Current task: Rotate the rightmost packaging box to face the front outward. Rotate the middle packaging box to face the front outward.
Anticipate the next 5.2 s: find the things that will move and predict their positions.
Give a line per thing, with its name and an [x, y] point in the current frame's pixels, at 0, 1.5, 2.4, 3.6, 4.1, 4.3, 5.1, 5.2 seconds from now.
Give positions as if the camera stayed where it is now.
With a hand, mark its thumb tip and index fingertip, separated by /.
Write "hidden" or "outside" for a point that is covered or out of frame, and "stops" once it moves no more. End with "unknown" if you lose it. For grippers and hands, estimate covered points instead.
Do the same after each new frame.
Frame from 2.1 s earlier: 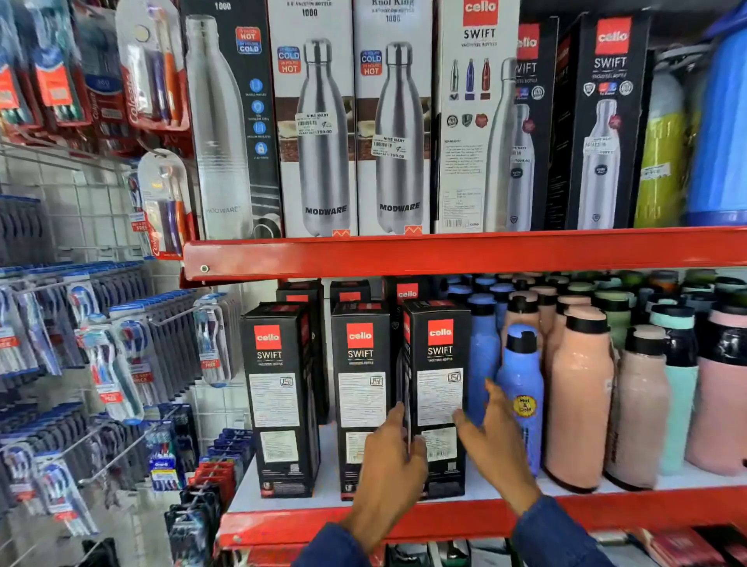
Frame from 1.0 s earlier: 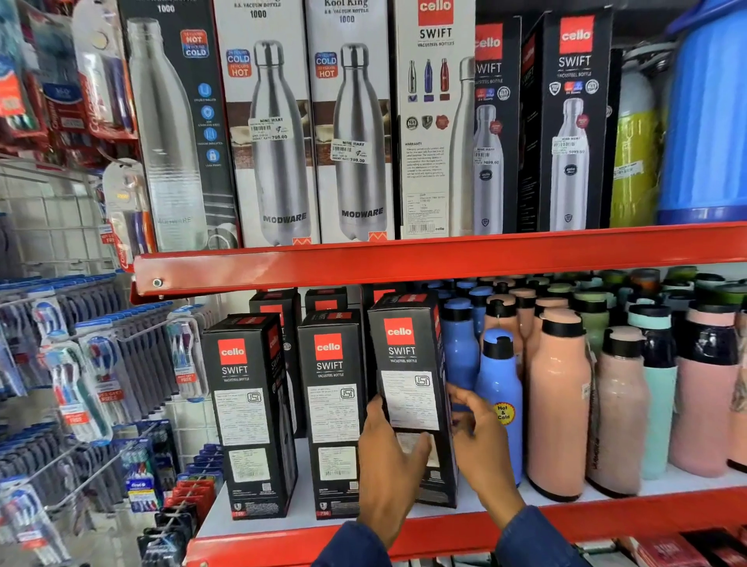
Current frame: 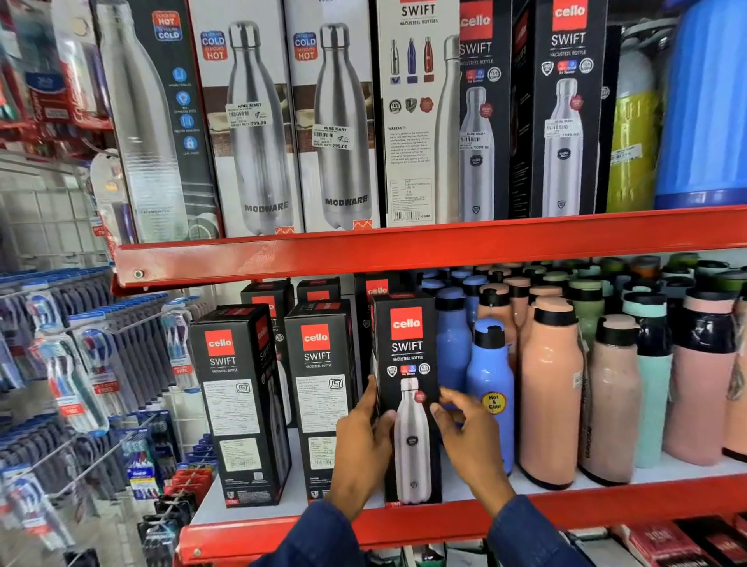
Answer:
black Cello Swift bottle box: [323, 401] [323, 401] [317, 403] [312, 387] [320, 404] stops
left hand: [389, 412]/[375, 368] [358, 442]/[362, 425] [326, 429]/[292, 395] [292, 440]/[283, 379] [298, 445]/[294, 394] [299, 443]/[295, 395] [215, 427]/[189, 398] [220, 434]/[195, 401]
right hand: [435, 408]/[433, 392] [411, 436]/[402, 413] [344, 442]/[341, 402] [338, 430]/[346, 402] [342, 443]/[353, 415] [343, 445]/[352, 415] [247, 438]/[259, 394] [248, 436]/[260, 395]

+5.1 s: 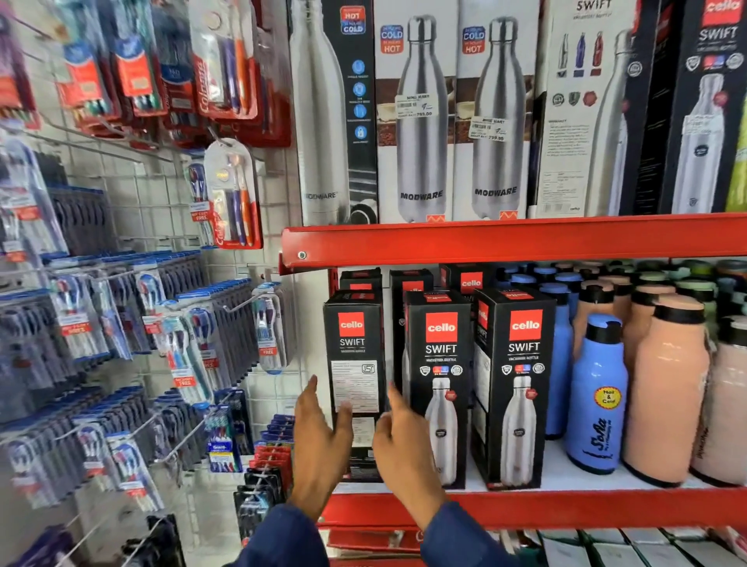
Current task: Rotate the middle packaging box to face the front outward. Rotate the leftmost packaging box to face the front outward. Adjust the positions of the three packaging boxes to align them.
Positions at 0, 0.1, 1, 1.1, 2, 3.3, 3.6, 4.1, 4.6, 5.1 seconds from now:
left hand: [348, 403]/[317, 376] [350, 411]/[320, 379] [343, 423]/[331, 361] [341, 418]/[340, 363] [342, 428]/[332, 380] [349, 443]/[328, 399] [336, 427]/[343, 410] [448, 453]/[414, 410] [430, 438]/[402, 402] [435, 437]/[411, 398]
right hand: [384, 415]/[387, 376] [382, 414]/[385, 376] [389, 397]/[389, 369] [390, 399]/[385, 373] [395, 423]/[391, 395] [398, 446]/[394, 416] [449, 436]/[441, 417] [474, 431]/[484, 395] [477, 432]/[469, 399] [486, 438]/[476, 405]

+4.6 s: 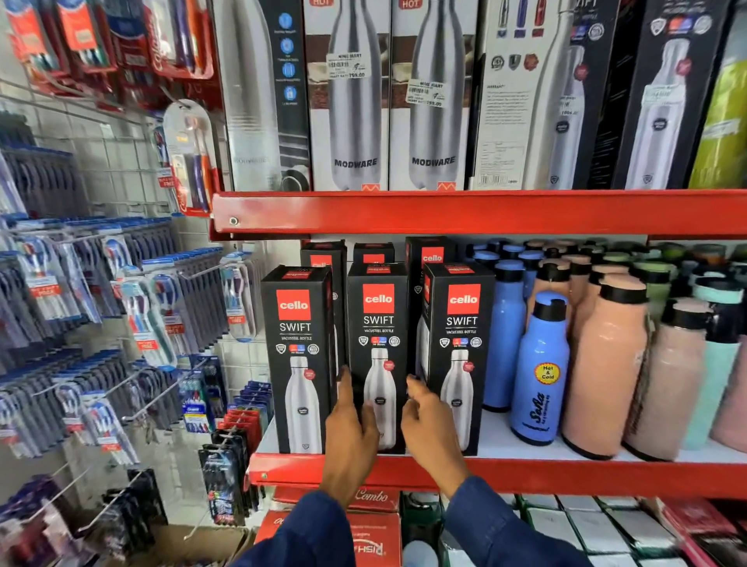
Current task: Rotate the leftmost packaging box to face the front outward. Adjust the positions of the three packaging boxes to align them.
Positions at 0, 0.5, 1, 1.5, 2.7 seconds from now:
left hand: [366, 404]/[344, 371] [368, 403]/[350, 366] [364, 410]/[348, 372] [396, 404]/[401, 380] [449, 409]/[437, 358]
right hand: [410, 400]/[408, 370] [415, 407]/[413, 375] [412, 410]/[413, 379] [475, 404]/[466, 383] [494, 392]/[481, 368]

